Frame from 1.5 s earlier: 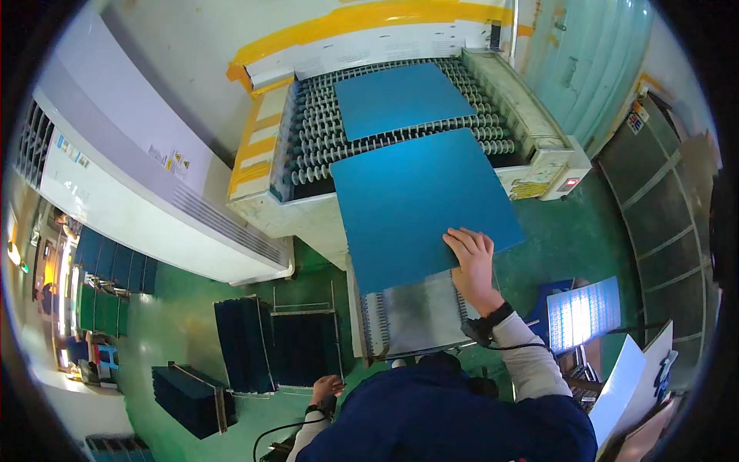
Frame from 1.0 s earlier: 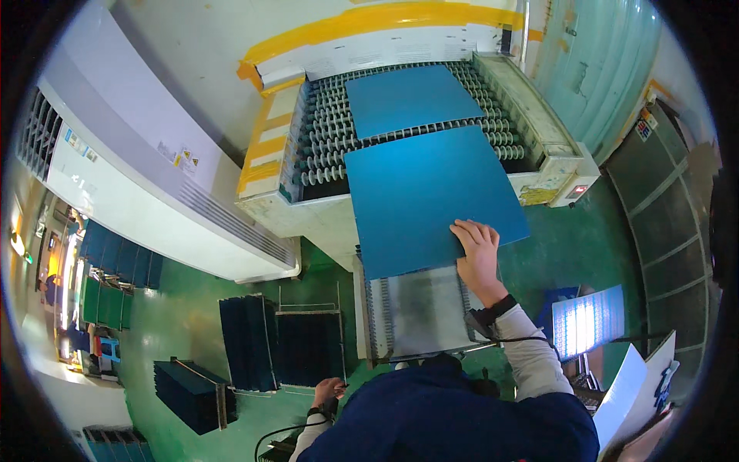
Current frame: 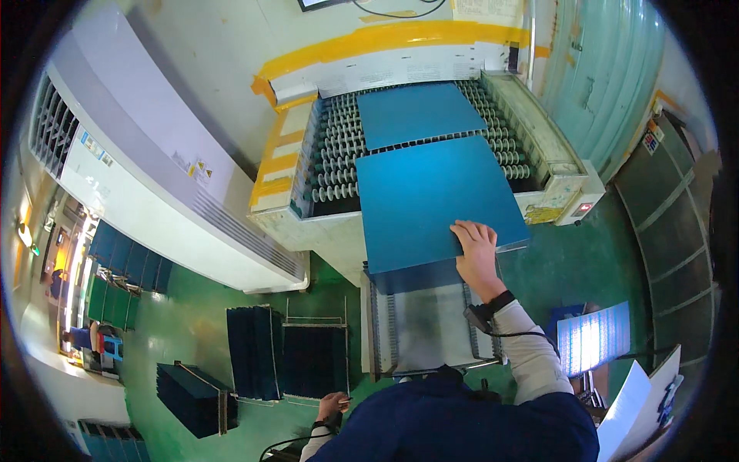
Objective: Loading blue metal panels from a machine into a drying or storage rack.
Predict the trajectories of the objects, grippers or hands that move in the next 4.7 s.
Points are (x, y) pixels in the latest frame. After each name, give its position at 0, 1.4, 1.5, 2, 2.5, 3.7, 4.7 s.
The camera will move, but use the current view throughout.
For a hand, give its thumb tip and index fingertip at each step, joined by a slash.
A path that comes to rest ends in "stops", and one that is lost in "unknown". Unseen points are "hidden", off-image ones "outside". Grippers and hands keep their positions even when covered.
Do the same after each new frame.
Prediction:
blue metal panel: (436, 202) (434, 184) (434, 184) (434, 179) (430, 175) (402, 128) (402, 128)
left hand: (341, 393)/(344, 396) (341, 394)/(344, 396) (340, 393)/(344, 396) (342, 394)/(345, 395) (344, 399)/(343, 398) (342, 403)/(346, 405) (352, 406)/(356, 407)
right hand: (467, 252)/(457, 228) (460, 231)/(451, 208) (459, 229)/(451, 207) (459, 225)/(450, 203) (455, 220)/(449, 198) (439, 278)/(435, 264) (437, 262)/(439, 256)

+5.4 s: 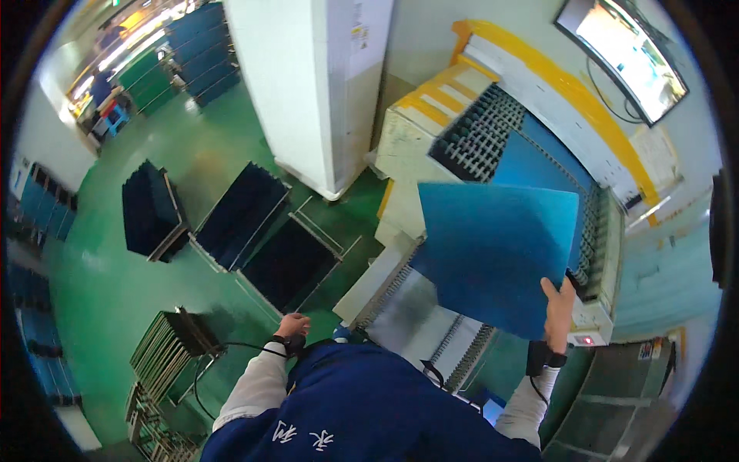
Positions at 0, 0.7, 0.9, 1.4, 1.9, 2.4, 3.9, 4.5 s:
blue metal panel: (497, 254) (472, 217) (472, 216) (486, 228) (476, 223) (332, 259) (193, 256) (268, 208)
left hand: (309, 319)/(308, 322) (305, 314)/(305, 315) (300, 315)/(301, 317) (306, 307)/(308, 309) (346, 238)/(358, 232) unknown
right hand: (545, 281)/(548, 272) (517, 285)/(522, 275) (516, 285)/(521, 273) (521, 297)/(525, 287) (505, 298)/(510, 285) (437, 315)/(428, 291) (293, 245)/(278, 236) (392, 248)/(372, 237)

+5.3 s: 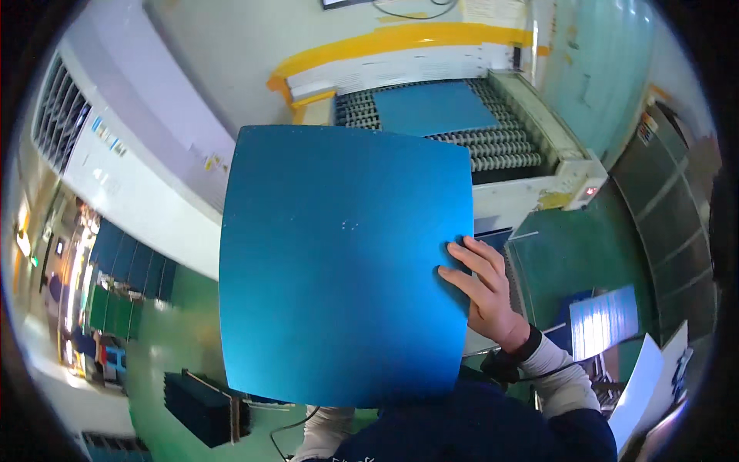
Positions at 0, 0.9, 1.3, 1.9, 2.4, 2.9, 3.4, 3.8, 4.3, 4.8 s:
blue metal panel: (346, 263) (431, 226) (489, 172) (495, 174) (491, 174) (488, 178) (497, 181) (506, 179) stops
right hand: (461, 286)/(448, 272) (533, 247)/(517, 235) (565, 228)/(550, 215) (563, 232)/(552, 219) (559, 231)/(550, 218) (556, 241)/(547, 234) (567, 245)/(550, 236) (567, 254)/(554, 252) (567, 253)/(559, 263) (565, 255)/(554, 241)

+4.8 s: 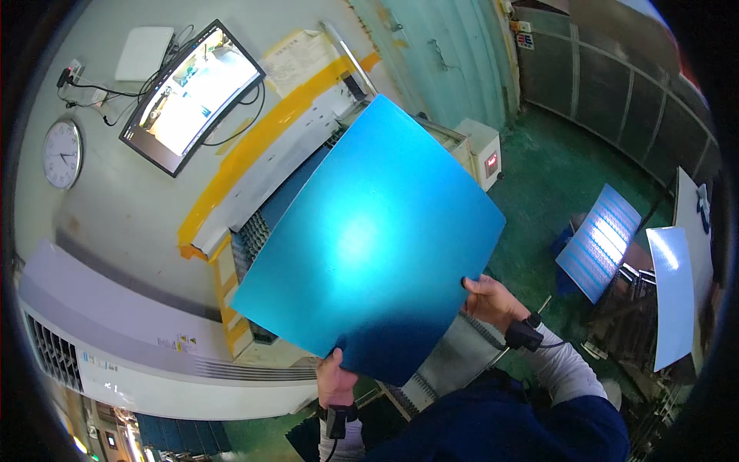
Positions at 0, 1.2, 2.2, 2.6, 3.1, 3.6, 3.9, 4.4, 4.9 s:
blue metal panel: (371, 244) (364, 251) (341, 238) (323, 224) (311, 221) stops
blue metal panel: hidden hidden (390, 319) (390, 319) (390, 319) (390, 319) (388, 317) (390, 317) (341, 302)
right hand: (469, 279)/(454, 270) (459, 277)/(456, 283) (379, 248)/(378, 251) (351, 228)/(350, 235) (378, 293)/(382, 294) (410, 312)/(395, 300) (404, 309)/(399, 304) (402, 307)/(403, 305) (365, 265)/(366, 259)

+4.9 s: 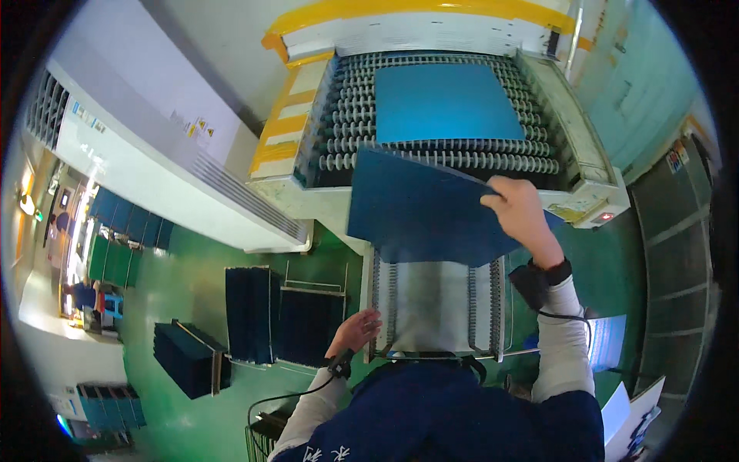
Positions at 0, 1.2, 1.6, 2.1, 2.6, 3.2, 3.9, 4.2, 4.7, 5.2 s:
blue metal panel: (436, 214) (465, 171) (465, 177) (457, 176) (454, 177) (454, 181) (460, 187) (458, 187) (454, 185) (503, 141)
left hand: (364, 315)/(374, 312) (386, 280)/(401, 279) (382, 275)/(395, 281) (383, 273)/(396, 278) (382, 273)/(398, 274) (384, 275)/(391, 285) (391, 285)/(398, 282) (390, 285)/(396, 279) (388, 285)/(395, 279) (385, 280)/(400, 270)
right hand: (487, 200)/(492, 197) (537, 238)/(538, 226) (537, 249)/(537, 239) (532, 255)/(534, 244) (531, 257)/(533, 245) (526, 258)/(530, 246) (528, 255)/(531, 247) (533, 250)/(529, 245) (541, 243)/(525, 231) (570, 223)/(559, 217)

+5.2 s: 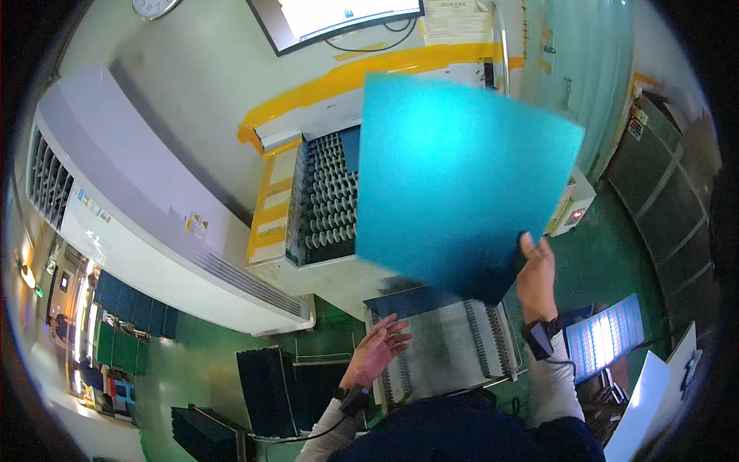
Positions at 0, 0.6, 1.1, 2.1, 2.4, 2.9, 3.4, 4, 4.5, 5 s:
blue metal panel: (456, 185) (426, 211) (418, 202) (417, 195) (417, 192) (408, 178) stops
blue metal panel: (413, 301) (413, 301) (413, 301) (413, 301) (413, 301) (413, 301) (424, 299) (420, 296) (416, 276) (378, 256)
left hand: (383, 331)/(396, 320) (379, 339)/(393, 331) (377, 345)/(390, 337) (376, 348)/(389, 342) (377, 348)/(388, 341) (377, 349)/(390, 344) (378, 374)/(382, 369) (377, 380)/(382, 377) (382, 377)/(382, 372) (384, 373)/(386, 370)
right hand: (531, 235)/(520, 233) (458, 248)/(448, 236) (448, 244)/(437, 230) (440, 241)/(436, 223) (438, 239)/(440, 219) (432, 269)/(433, 261) (436, 296)/(437, 291) (435, 289)/(438, 286) (440, 263)/(444, 258) (452, 246)/(452, 241)

